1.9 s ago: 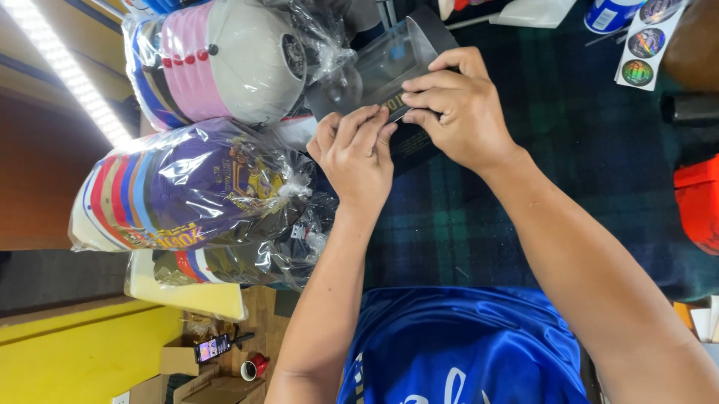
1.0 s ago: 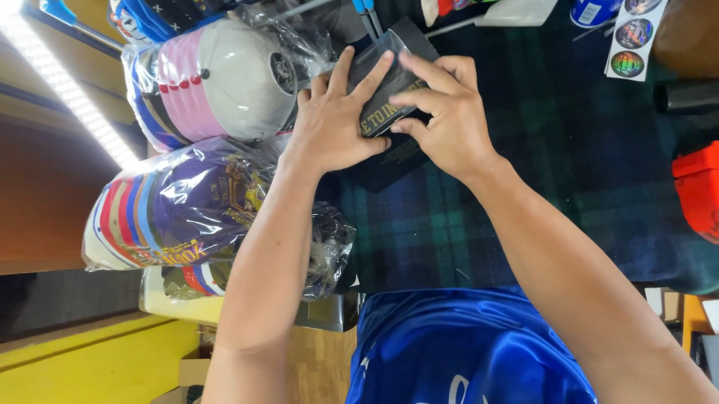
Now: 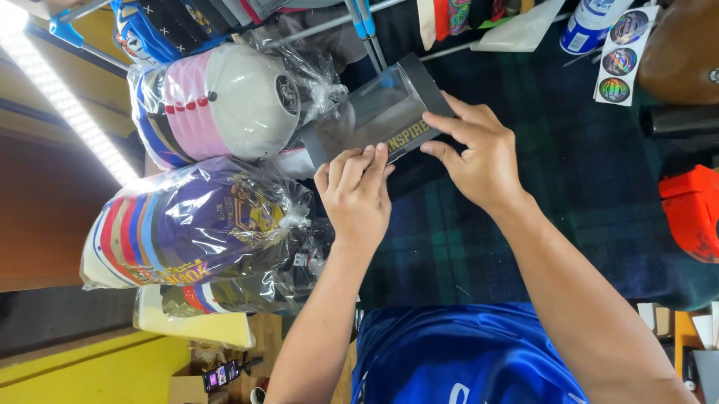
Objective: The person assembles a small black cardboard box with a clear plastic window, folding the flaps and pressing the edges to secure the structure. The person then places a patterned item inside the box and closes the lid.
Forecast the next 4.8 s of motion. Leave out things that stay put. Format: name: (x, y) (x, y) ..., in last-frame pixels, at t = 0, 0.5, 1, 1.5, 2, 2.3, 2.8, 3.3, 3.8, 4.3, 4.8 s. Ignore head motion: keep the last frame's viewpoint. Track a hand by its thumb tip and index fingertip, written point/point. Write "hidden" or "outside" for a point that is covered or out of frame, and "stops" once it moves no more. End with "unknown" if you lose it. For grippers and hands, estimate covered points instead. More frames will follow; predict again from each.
black cardboard box with clear window: (379, 123) (378, 127) (411, 135) (414, 119) (400, 115) (396, 113) (389, 114) (407, 113) (408, 108) (412, 108) (417, 103)
left hand: (391, 161)/(384, 148) (384, 166)/(387, 163) (396, 177)/(387, 165) (387, 155)/(380, 143) (389, 126)/(392, 109) (384, 99)/(395, 106) (374, 139)/(359, 107) (396, 152)/(382, 138) (396, 142)/(377, 145) (406, 152)/(387, 137) (399, 136)/(400, 133)
right hand: (424, 141)/(427, 113) (442, 148)/(447, 135) (468, 176)/(467, 162) (466, 156)/(471, 135) (424, 123)/(410, 112) (413, 90)/(411, 104) (412, 112)/(412, 98) (423, 140)/(422, 129) (420, 143)/(420, 137) (416, 142)/(413, 135) (416, 130)/(412, 131)

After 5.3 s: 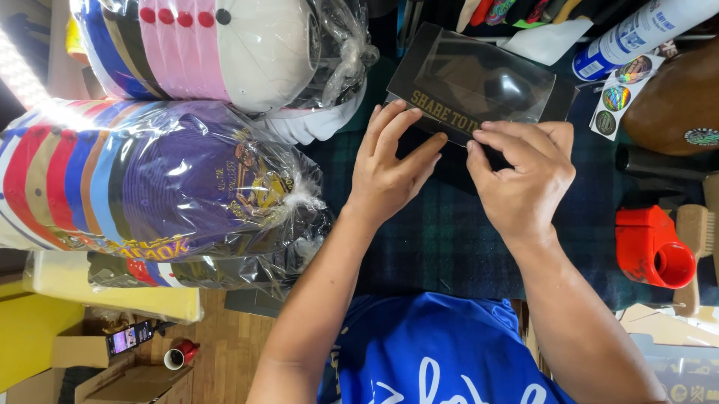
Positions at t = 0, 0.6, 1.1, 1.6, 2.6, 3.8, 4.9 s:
black cardboard box with clear window: (481, 99) (477, 100) (476, 100) (479, 97) (478, 108) (460, 142) (446, 120)
left hand: (439, 147)/(445, 137) (445, 134)/(442, 135) (459, 139)/(443, 139) (456, 146)/(443, 139) (455, 126)/(452, 123) (406, 168)/(384, 120) (386, 97)/(356, 46)
right hand: (478, 133)/(475, 129) (472, 134)/(468, 131) (486, 134)/(506, 117) (469, 138)/(463, 138) (566, 121)/(589, 72) (559, 128)/(549, 104) (551, 96)/(532, 75)

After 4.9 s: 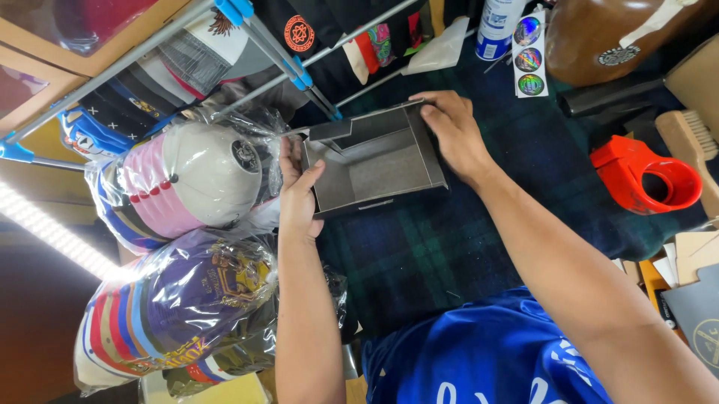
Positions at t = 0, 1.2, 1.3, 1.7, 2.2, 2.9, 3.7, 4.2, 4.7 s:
black cardboard box with clear window: (368, 159) (387, 137) (419, 138) (433, 237) (440, 219) (442, 220) (434, 219) (405, 146) (363, 122)
left hand: (318, 164)/(284, 139) (462, 174)/(454, 151) (453, 193)/(443, 163) (365, 218)/(377, 197) (441, 198)/(422, 134) (457, 220)/(435, 134) (443, 212)/(412, 138) (429, 211)/(349, 141) (380, 163)/(355, 138)
right hand: (425, 107)/(410, 96) (445, 109)/(437, 102) (474, 118)/(467, 110) (475, 225)/(460, 202) (471, 202)/(465, 185) (469, 203)/(465, 179) (470, 297)/(476, 226) (475, 266)/(472, 231) (440, 175)/(475, 125)

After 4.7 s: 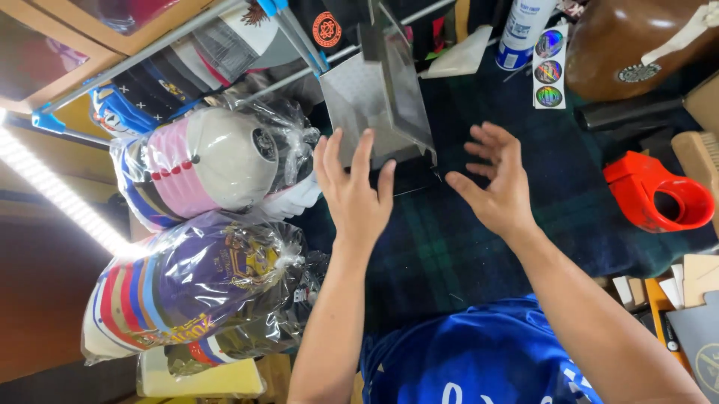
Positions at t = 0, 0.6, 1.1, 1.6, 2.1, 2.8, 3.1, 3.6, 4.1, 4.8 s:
black cardboard box with clear window: (380, 118) (394, 157) (399, 161) (408, 191) (398, 185) (401, 189) (405, 188) (403, 201) (409, 206) (439, 203)
left hand: (392, 159)/(370, 133) (407, 221)/(373, 166) (384, 168)/(357, 131) (400, 156)/(396, 147) (319, 164)/(296, 141) (366, 216)/(341, 174) (370, 214)/(353, 177) (368, 205)/(352, 183) (379, 212)/(369, 195) (438, 307)/(382, 255)
right hand: (449, 176)/(487, 129) (445, 187)/(454, 141) (441, 176)/(429, 152) (483, 154)/(452, 124) (375, 146)/(375, 93) (357, 168)/(382, 121) (356, 159)/(383, 118) (364, 154)/(392, 140) (406, 174)/(382, 154) (420, 154)/(431, 142)

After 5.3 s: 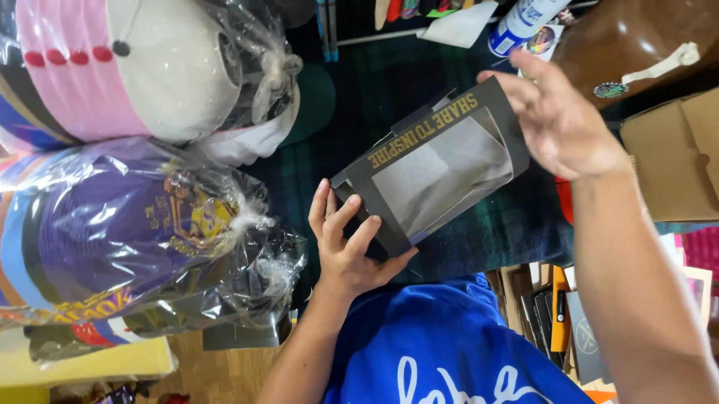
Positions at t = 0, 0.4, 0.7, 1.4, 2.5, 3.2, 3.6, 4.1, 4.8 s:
black cardboard box with clear window: (429, 171) (422, 182) (437, 187) (439, 180) (443, 190) (451, 185) (444, 182) (440, 188) (426, 187)
left hand: (413, 249)/(378, 220) (415, 252)/(388, 230) (409, 266)/(404, 250) (411, 253)/(405, 245) (407, 254)/(409, 256) (445, 253)/(451, 245) (437, 251)/(446, 250) (400, 206)/(392, 152) (392, 253)/(386, 198)
right hand: (542, 146)/(515, 58) (491, 194)/(495, 154) (504, 189)/(507, 176) (508, 210)/(521, 177) (507, 217)/(517, 206) (510, 215)/(506, 212) (505, 221)/(506, 211) (522, 185)/(541, 153) (479, 112)/(490, 123)

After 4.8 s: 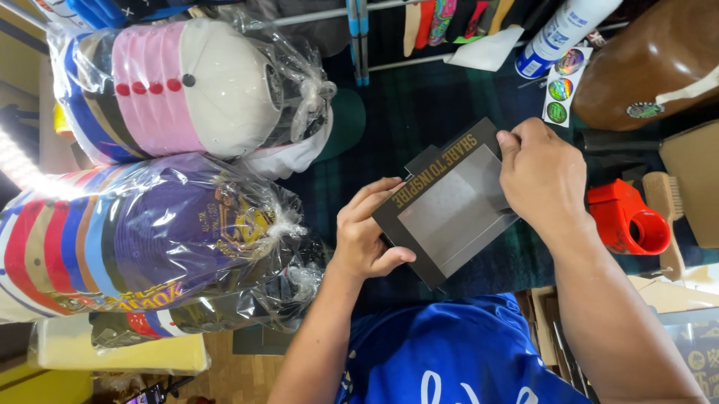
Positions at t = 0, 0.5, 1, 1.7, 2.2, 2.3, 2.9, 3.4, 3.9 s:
black cardboard box with clear window: (452, 202) (446, 217) (458, 221) (451, 218) (461, 216) (466, 214) (465, 216) (466, 238) (473, 270)
left hand: (416, 262)/(412, 211) (402, 231)/(394, 193) (408, 231)/(400, 209) (397, 230)/(392, 208) (430, 200)/(416, 162) (435, 187)/(423, 172) (419, 177)/(416, 189) (419, 210)/(407, 202) (431, 225)/(429, 231)
right hand: (505, 131)/(516, 142) (437, 163)/(427, 155) (457, 177)/(439, 164) (444, 164)/(435, 168) (432, 160)/(428, 168) (437, 158)/(426, 159) (443, 174)/(425, 164) (434, 186)/(431, 184) (440, 213)/(441, 214)

